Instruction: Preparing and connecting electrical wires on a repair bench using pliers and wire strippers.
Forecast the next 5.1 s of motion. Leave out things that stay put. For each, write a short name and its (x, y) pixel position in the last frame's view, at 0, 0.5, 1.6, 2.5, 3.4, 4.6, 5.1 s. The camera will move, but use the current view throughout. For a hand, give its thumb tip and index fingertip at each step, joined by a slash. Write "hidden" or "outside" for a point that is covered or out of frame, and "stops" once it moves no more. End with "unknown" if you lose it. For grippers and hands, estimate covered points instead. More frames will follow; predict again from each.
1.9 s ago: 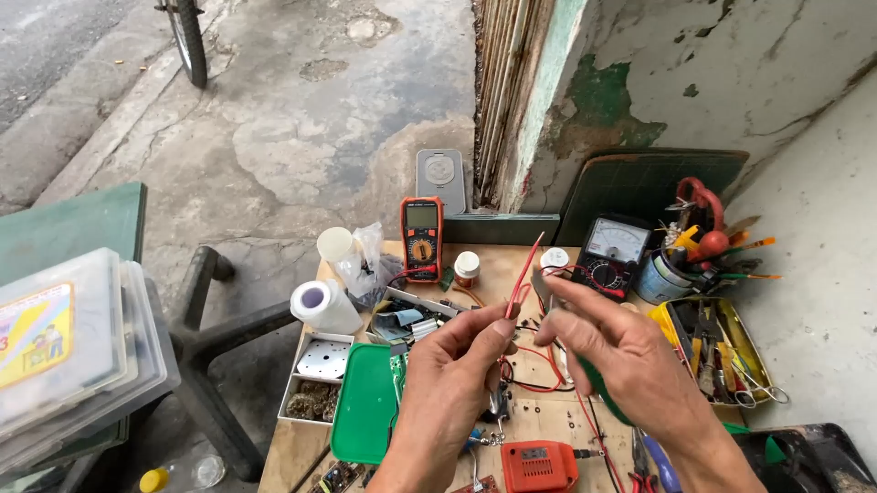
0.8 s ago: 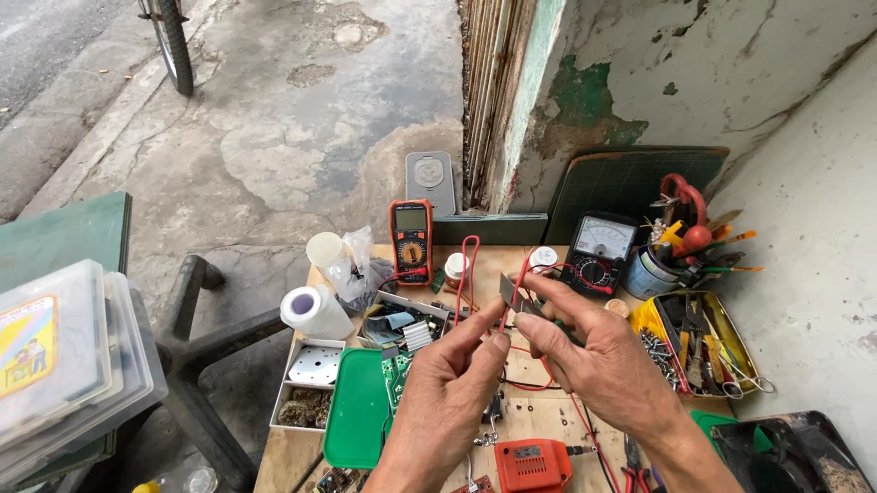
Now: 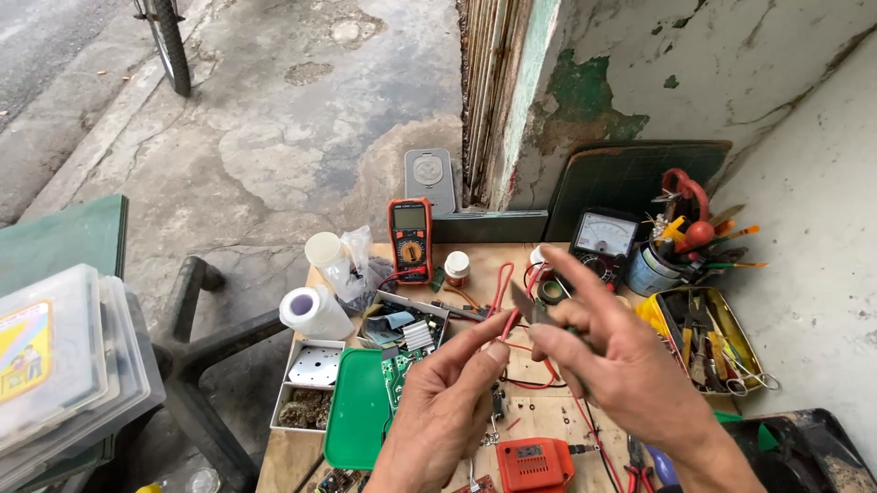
red insulated wire: (503, 290) (480, 424) (510, 403) (526, 433) (573, 447) (557, 312) (508, 308)
green utility knife: (565, 333) (553, 343) (561, 336) (587, 347) (644, 402) (683, 398) (651, 345)
left hand: (501, 348)/(518, 312) (507, 327)/(520, 348) (512, 323)/(511, 305) (526, 329)/(544, 310) (564, 345)/(569, 363) (541, 327)/(555, 331) (539, 338)/(552, 331)
right hand: (538, 334)/(538, 248) (517, 344)/(517, 264) (524, 332)/(519, 278) (545, 344)/(539, 285) (575, 326)/(577, 341) (612, 364)/(618, 368) (613, 315)/(623, 358)

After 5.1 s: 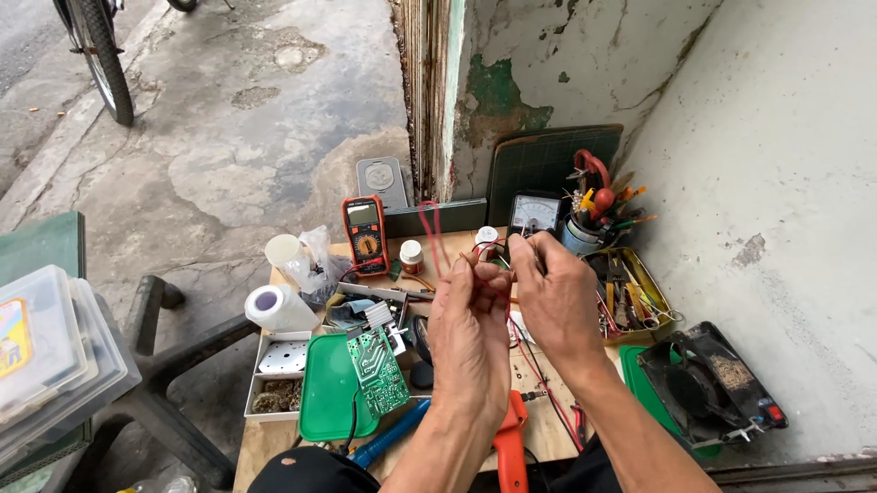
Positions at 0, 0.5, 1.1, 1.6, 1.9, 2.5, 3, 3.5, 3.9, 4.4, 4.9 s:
red insulated wire: (436, 244) (504, 322) (504, 340) (530, 294) (491, 311) (456, 295) (466, 298) (474, 304) (474, 310) (487, 319) (486, 310)
green utility knife: (545, 260) (532, 260) (548, 301) (578, 288) (565, 323) (531, 469) (562, 434) (529, 346) (526, 341) (532, 340) (527, 332)
left hand: (461, 263)/(472, 259) (453, 296)/(464, 294) (473, 308)/(476, 295) (524, 333)/(508, 308) (478, 314)/(481, 303) (451, 304)/(458, 311) (461, 315)/(467, 318) (469, 323)/(468, 327) (469, 324)/(467, 329) (485, 340)/(478, 349) (486, 327)/(483, 338)
right hand: (516, 242)/(527, 275) (521, 244)/(529, 268) (512, 264)/(523, 286) (555, 241)/(566, 282) (541, 237)/(522, 262) (530, 417)/(490, 447) (552, 406)/(543, 378) (509, 358)/(498, 310) (507, 353)/(496, 305) (511, 352)/(500, 309) (504, 337)/(511, 316)

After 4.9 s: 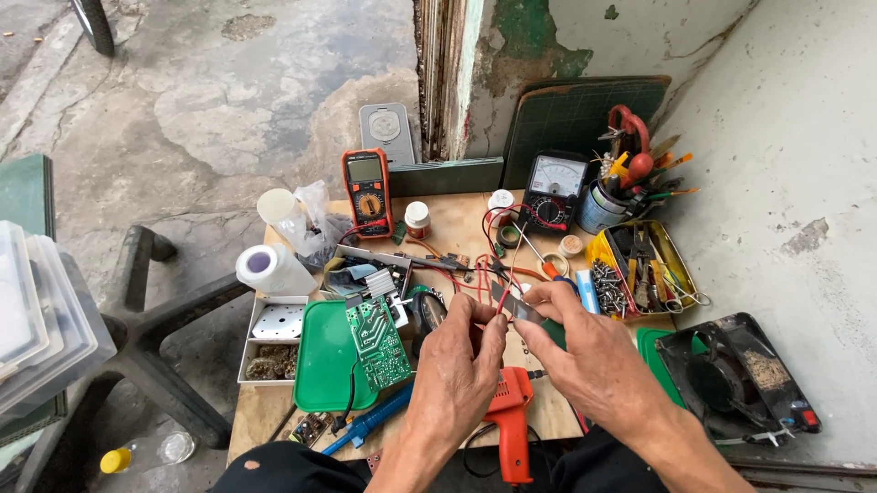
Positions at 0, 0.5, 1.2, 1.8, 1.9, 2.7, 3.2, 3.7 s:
red insulated wire: (502, 299) (493, 300) (530, 349) (440, 284) (435, 277) (457, 268) (492, 478) (445, 383)
green utility knife: (548, 326) (606, 360) (562, 376) (645, 285) (679, 257) (643, 272) stops
red and black long-nose pliers: (588, 384) (588, 384) (588, 384) (588, 384) (588, 384) (588, 384) (599, 377) (632, 409)
short strip of red insulation: hidden hidden (38, 127) (122, 174) stops
left hand: (500, 319)/(497, 330) (497, 326)/(492, 340) (357, 251)/(352, 198) (403, 243)/(417, 237) (393, 229)/(410, 222) (440, 292)/(453, 260) (517, 412)/(529, 398) (456, 410)/(466, 397)
right hand: (520, 330)/(530, 304) (567, 296)/(564, 285) (525, 329)/(509, 328) (627, 222)/(597, 249) (660, 191)/(630, 202) (585, 377)/(598, 371) (590, 385)/(598, 380) (617, 422)/(605, 451)

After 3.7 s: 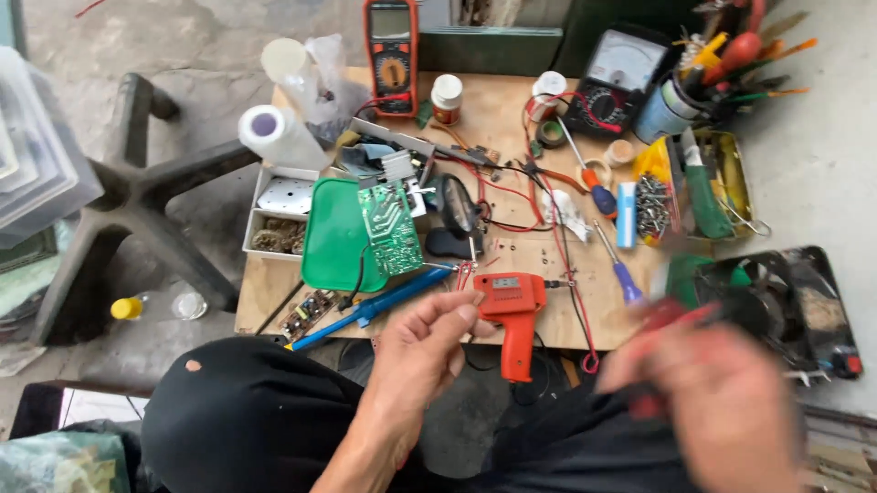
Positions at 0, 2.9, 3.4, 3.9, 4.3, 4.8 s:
red insulated wire: (462, 281) (632, 340) (609, 327) (596, 379) (579, 383) (539, 338)
red and black long-nose pliers: (671, 336) hidden (603, 461) (680, 387) (602, 372) (578, 354)
left hand: (471, 310)/(482, 299) (574, 417)/(588, 408) (569, 391)/(588, 383) (503, 274)/(510, 291) (507, 284)/(517, 295) (505, 288)/(505, 297)

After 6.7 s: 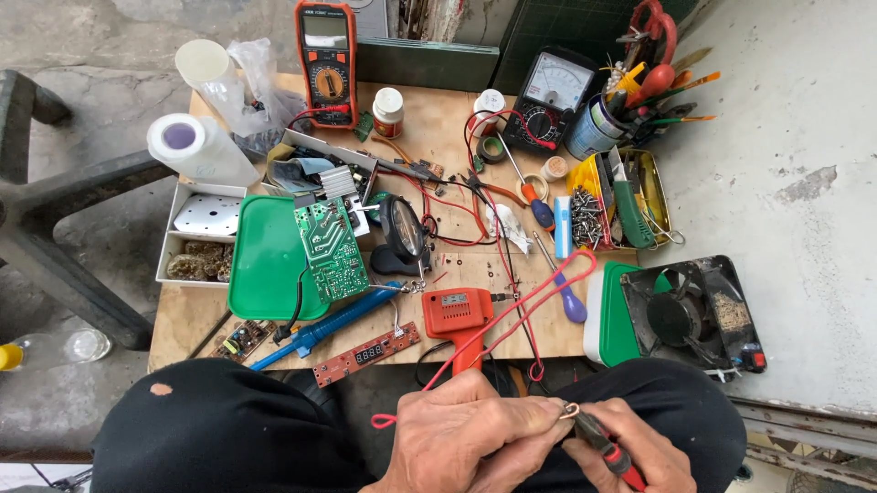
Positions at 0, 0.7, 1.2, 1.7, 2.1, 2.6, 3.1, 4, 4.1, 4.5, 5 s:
red insulated wire: (514, 312) (533, 311) (571, 376) (603, 340) (521, 358) (560, 353) (583, 341) (541, 269) (539, 270) (531, 272) (527, 299)
red and black long-nose pliers: (607, 449) (600, 460) outside (591, 432) (553, 391) (549, 374) (537, 365) (548, 347) (550, 348) (550, 347) (608, 404)
left hand: (564, 418)/(556, 409) (553, 440)/(584, 418) (535, 482)/(565, 469) (532, 371)/(534, 362) (489, 330)/(506, 324) (467, 307)/(481, 299) (466, 310)/(483, 304) (495, 338)/(509, 310) (494, 339)/(510, 310) (495, 347)/(510, 319) (527, 406)/(599, 378)
right hand: (558, 431)/(568, 412) (576, 460)/(574, 477) outside (577, 460)/(545, 468) (552, 434)/(503, 427) (545, 406)/(504, 401) (537, 401)/(506, 425) (542, 375)/(547, 416) (544, 377)/(543, 410) (545, 377)/(519, 377) (572, 406)/(569, 369)

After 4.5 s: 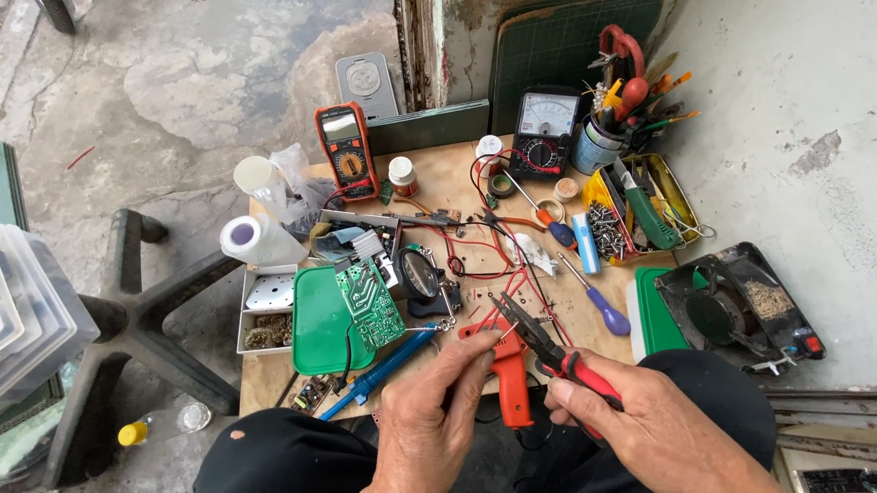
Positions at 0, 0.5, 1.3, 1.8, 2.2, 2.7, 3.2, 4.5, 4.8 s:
red insulated wire: (507, 294) (504, 317) (499, 330) (520, 303) (491, 433) (551, 334) (534, 320) (557, 325) (565, 340)
red and black long-nose pliers: (559, 359) (630, 407) (638, 412) (614, 382) (568, 402) (542, 381) (525, 375) (481, 356) (477, 367)
left hand: (487, 362)/(496, 336) (518, 409)/(572, 375) (591, 407)/(590, 404) (556, 382)/(567, 363) (456, 325)/(471, 301) (450, 315)/(473, 306) (452, 319)/(473, 313) (454, 324)/(470, 328) (453, 327)/(469, 333)
right hand: (556, 387)/(538, 391) (595, 414)/(589, 379) (608, 407)/(602, 391) (592, 397)/(578, 366) (559, 413)/(534, 423) (542, 406)/(515, 417) (522, 401)/(506, 434) (488, 377)/(450, 403) (481, 388)/(443, 412)

